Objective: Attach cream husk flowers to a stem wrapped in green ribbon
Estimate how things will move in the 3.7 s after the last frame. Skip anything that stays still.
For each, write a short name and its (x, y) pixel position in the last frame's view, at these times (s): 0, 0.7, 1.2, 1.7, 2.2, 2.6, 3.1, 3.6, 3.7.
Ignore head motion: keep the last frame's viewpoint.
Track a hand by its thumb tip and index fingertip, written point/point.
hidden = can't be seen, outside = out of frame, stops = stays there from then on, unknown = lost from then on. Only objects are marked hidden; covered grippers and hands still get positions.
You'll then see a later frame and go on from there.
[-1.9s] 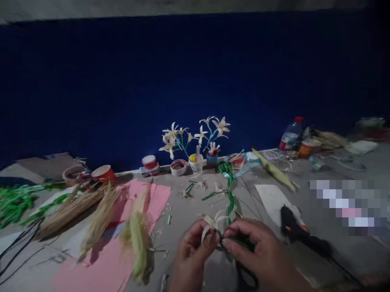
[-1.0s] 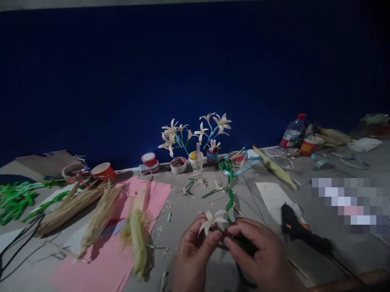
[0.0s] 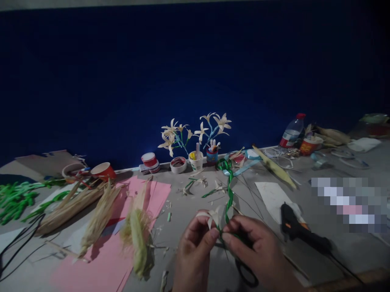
cream husk flower with stem: (216, 221) (215, 223) (214, 222) (216, 221) (216, 223) (216, 224) (217, 223) (213, 230) (212, 230)
left hand: (217, 230)/(213, 226) (220, 236)/(218, 218) (221, 236)/(221, 224) (219, 229)/(217, 226) (219, 233)/(216, 229) (221, 237)/(220, 230) (219, 235)/(217, 223) (219, 239)/(217, 235) (218, 237)/(215, 232)
right hand: (225, 234)/(231, 241) (225, 240)/(229, 242) (226, 239)/(230, 245) (227, 235)/(227, 238) (221, 242)/(222, 240) (223, 244)/(227, 245) (226, 237)/(226, 240) (227, 240)/(224, 245) (225, 243)/(223, 246)

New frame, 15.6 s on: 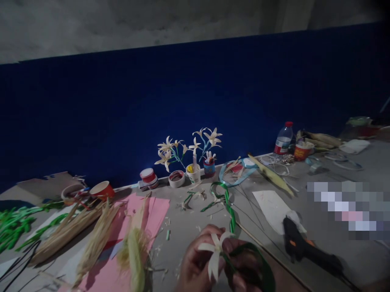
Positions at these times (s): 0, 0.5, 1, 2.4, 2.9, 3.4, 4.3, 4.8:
cream husk flower with stem: (218, 251) (217, 252) (215, 248) (211, 236) (213, 238) (214, 240) (221, 252) (220, 246)
left hand: (222, 257)/(222, 259) (220, 263)/(227, 257) (215, 258)/(217, 246) (218, 239)/(216, 244) (219, 241)/(216, 238) (218, 247)/(211, 239) (226, 252)/(229, 253) (225, 247)/(228, 244)

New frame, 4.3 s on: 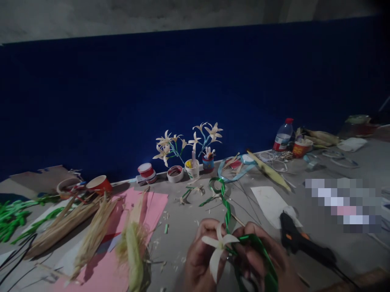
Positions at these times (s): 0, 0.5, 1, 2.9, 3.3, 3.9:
cream husk flower with stem: (220, 246) (219, 240) (219, 238) (219, 236) (219, 230) (237, 210)
green ribbon: (228, 221) (228, 218) hidden (228, 218) (228, 220) (230, 230)
left hand: (225, 246)/(228, 247) (224, 241)/(227, 238) (225, 244)/(226, 243) (224, 240)/(225, 237) (222, 242)/(224, 239) (170, 235)/(171, 251)

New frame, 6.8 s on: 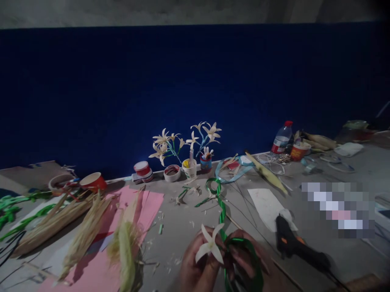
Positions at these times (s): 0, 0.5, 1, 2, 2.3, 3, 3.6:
cream husk flower with stem: (211, 244) (211, 244) (209, 241) (210, 235) (210, 239) (209, 248) (209, 239)
left hand: (219, 249)/(221, 243) (223, 249)/(215, 234) (219, 251)/(215, 238) (221, 246)/(217, 233) (222, 248)/(219, 245) (221, 263)/(220, 255) (216, 251)/(216, 243)
right hand: (230, 246)/(230, 255) (234, 248)/(230, 256) (231, 244)/(231, 254) (225, 253)/(228, 256) (232, 254)/(232, 263) (222, 254)/(219, 273) (228, 252)/(231, 260)

